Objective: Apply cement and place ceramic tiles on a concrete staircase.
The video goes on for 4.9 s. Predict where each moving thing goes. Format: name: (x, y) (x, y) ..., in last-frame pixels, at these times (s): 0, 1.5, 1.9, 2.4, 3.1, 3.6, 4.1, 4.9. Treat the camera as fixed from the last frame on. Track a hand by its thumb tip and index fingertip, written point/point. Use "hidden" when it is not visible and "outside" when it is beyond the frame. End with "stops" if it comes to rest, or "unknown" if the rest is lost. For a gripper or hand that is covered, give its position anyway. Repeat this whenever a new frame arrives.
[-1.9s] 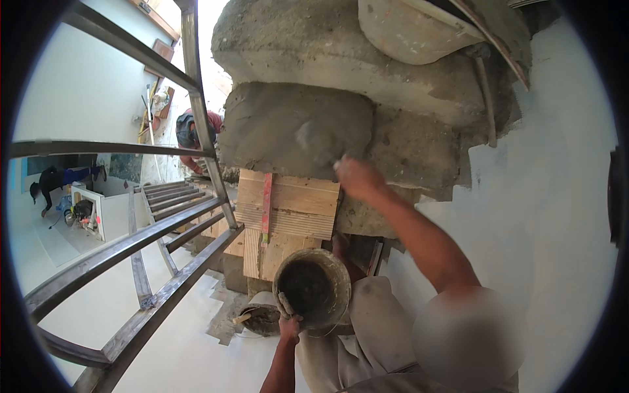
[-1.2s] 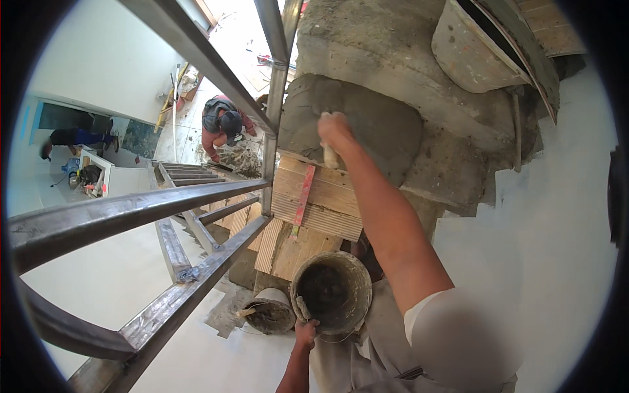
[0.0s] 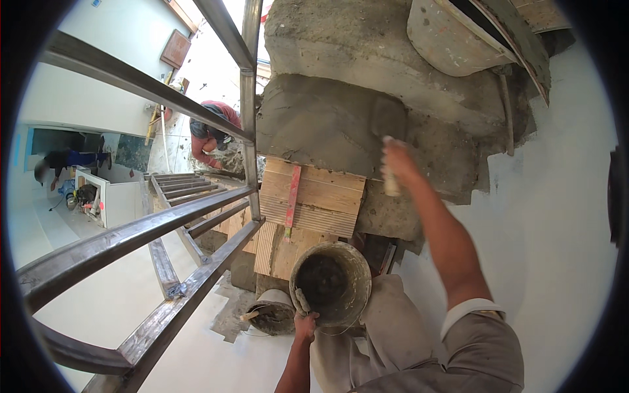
mortar bucket: (330, 284) (329, 289) (330, 283) (334, 279) (322, 291) (316, 289) (297, 303) (294, 304)
wooden-handled trowel: (389, 136) (301, 119) (303, 95) (409, 129) (344, 100) (347, 135) (382, 149) (341, 151)
left hand: (319, 313)/(314, 307) (317, 318)/(311, 310) (321, 312)/(314, 304) (322, 313)/(315, 303) (316, 322)/(308, 314) (308, 318)/(301, 311) (284, 330)/(279, 321) (281, 333)/(275, 324)
right hand: (382, 151)/(386, 147) (312, 126)/(324, 123) (316, 100)/(322, 98) (415, 134)/(420, 136) (357, 102)/(367, 103) (355, 135)/(360, 141) (382, 162)/(386, 168) (337, 171)/(342, 170)

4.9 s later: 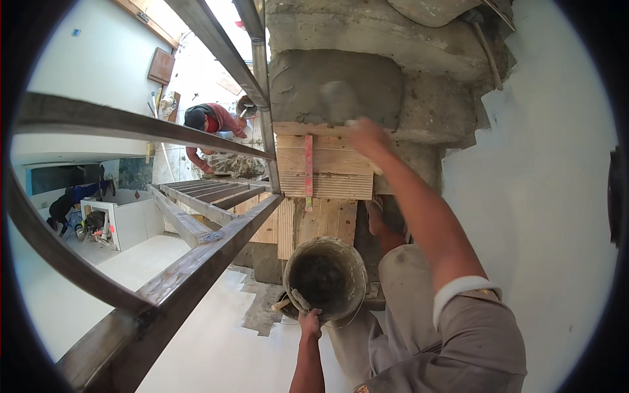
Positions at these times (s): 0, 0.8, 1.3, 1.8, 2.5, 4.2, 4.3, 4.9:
mortar bucket: (325, 279) (324, 280) (328, 283) (323, 280) (365, 234) (427, 174) stops
wooden-handled trowel: (347, 111) (298, 122) (388, 127) (364, 115) (301, 119) (425, 188) stops
left hand: (317, 312)/(309, 304) (315, 312)/(306, 303) (320, 313)/(312, 304) (320, 313)/(310, 305) (357, 273)/(347, 264) (396, 209)/(373, 202) (375, 240)/(359, 232) (311, 296)/(301, 281)
right hand: (347, 129)/(351, 130) (303, 134)/(305, 138) (383, 141)/(389, 140) (368, 133)/(376, 132) (318, 134)/(319, 133) (433, 228)/(434, 221) (425, 238)/(426, 232) (416, 236)/(412, 246)

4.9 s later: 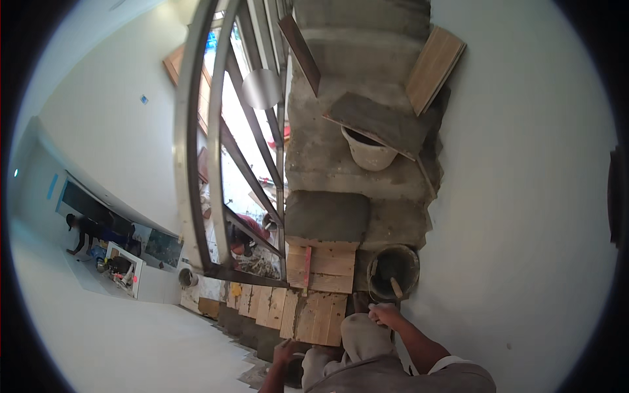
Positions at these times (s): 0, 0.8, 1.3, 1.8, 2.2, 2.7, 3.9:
left hand: (298, 347)/(293, 338) (201, 133)/(157, 123) (196, 131)/(157, 129) (206, 163)/(166, 153) (229, 158)/(197, 171) (228, 148)/(194, 164) (236, 156)/(219, 178)
right hand: (370, 307)/(371, 315) (456, 190)/(453, 194) (439, 191)/(439, 195) (379, 110)/(376, 114) (409, 17)/(408, 21) outside unknown

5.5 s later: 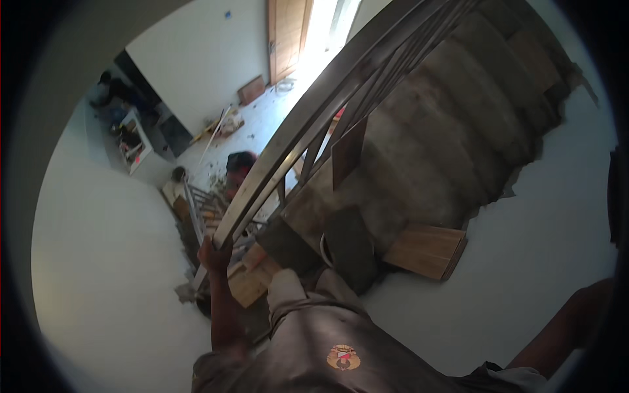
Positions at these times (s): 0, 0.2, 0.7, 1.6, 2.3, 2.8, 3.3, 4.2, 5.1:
wooden-handled trowel: hidden hidden (203, 297) (203, 297) (203, 297) (203, 297) (203, 297) (208, 301) (224, 309)
narrow ribbed ceramic tile: hidden hidden (510, 227) (386, 306) (308, 333) (256, 337) (228, 332) (228, 337) (223, 336)
left hand: (229, 236)/(216, 238) (234, 237)/(220, 234) (229, 239)/(216, 241) (230, 231)/(215, 229) (221, 232)/(202, 223) (248, 318)/(268, 327) (217, 321)/(230, 321) (222, 334)/(229, 328) (214, 335)/(224, 329)

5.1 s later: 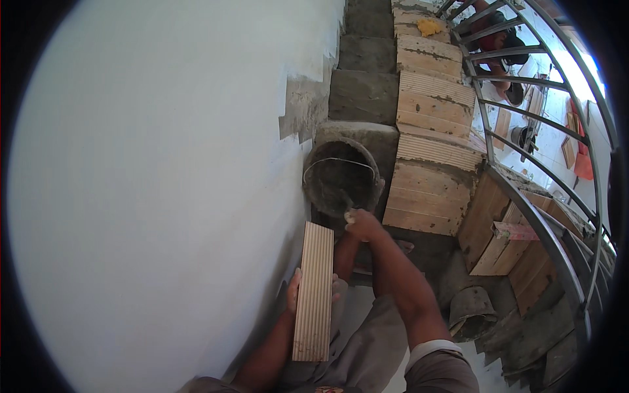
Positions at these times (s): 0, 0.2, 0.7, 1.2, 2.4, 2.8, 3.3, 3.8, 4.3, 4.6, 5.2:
wooden-handled trowel: (347, 206) (351, 221) (361, 238) (374, 225) (341, 243) (354, 225) (363, 205) (350, 236) (352, 287) (351, 319) (365, 211)
narrow ribbed ceramic tile: (314, 292) (310, 292) (320, 278) (324, 286) (327, 272) (317, 267) (314, 268) (323, 265) (330, 249) (324, 245) (323, 265)
left hand: (292, 272)/(324, 270) (290, 268)/(323, 266) (300, 252)/(333, 252) (324, 263)/(327, 266) (311, 246)/(337, 250) (301, 238)/(333, 240) (295, 238)/(331, 241) (301, 228)/(341, 237) (305, 216)/(322, 223) (297, 210)/(309, 215) (304, 224)/(334, 234)
right hand: (346, 225)/(346, 218) (363, 255)/(363, 239) (374, 280)/(378, 253) (383, 272)/(386, 248) (351, 290)/(356, 262) (371, 270)/(373, 244) (376, 243)/(381, 225) (377, 263)/(374, 247) (381, 314)/(379, 298) (376, 342)/(377, 326) (378, 245)/(382, 227)

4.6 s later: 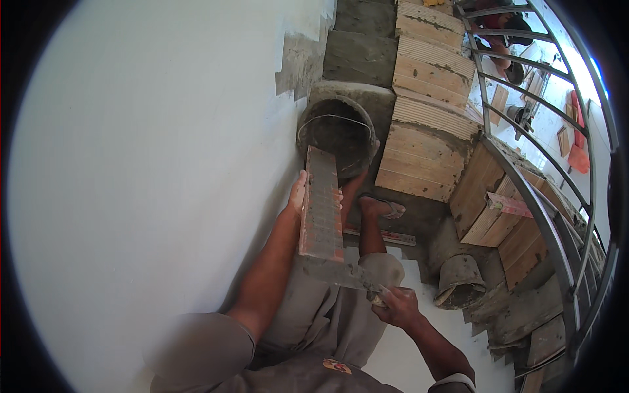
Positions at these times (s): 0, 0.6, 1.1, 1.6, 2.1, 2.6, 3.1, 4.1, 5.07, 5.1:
wooden-handled trowel: (352, 279) (367, 170) (366, 225) (359, 274) (364, 168) (349, 233) (384, 229) (375, 238) hidden hidden
narrow ribbed ceramic tile: (322, 204) (323, 224) (340, 224) (328, 206) (320, 224) (322, 216) (312, 211) (346, 244) (498, 316) (499, 316)
left hand: (295, 168)/(308, 174) (305, 181)/(335, 192) (317, 181)/(341, 190) (305, 169)/(333, 179) (304, 184)/(340, 192) (292, 180)/(314, 182) (296, 177)/(327, 187) (375, 225)/(371, 221) (478, 325)/(497, 316) (482, 320)/(501, 313)
right hand: (375, 304)/(376, 287) (377, 205)/(382, 188) (389, 256)/(388, 239) (384, 293)/(385, 278) (376, 205)/(380, 191) (373, 266)/(373, 249) (382, 269)/(391, 254) (438, 273)/(448, 259) (476, 335)/(503, 314) (481, 332)/(508, 314)

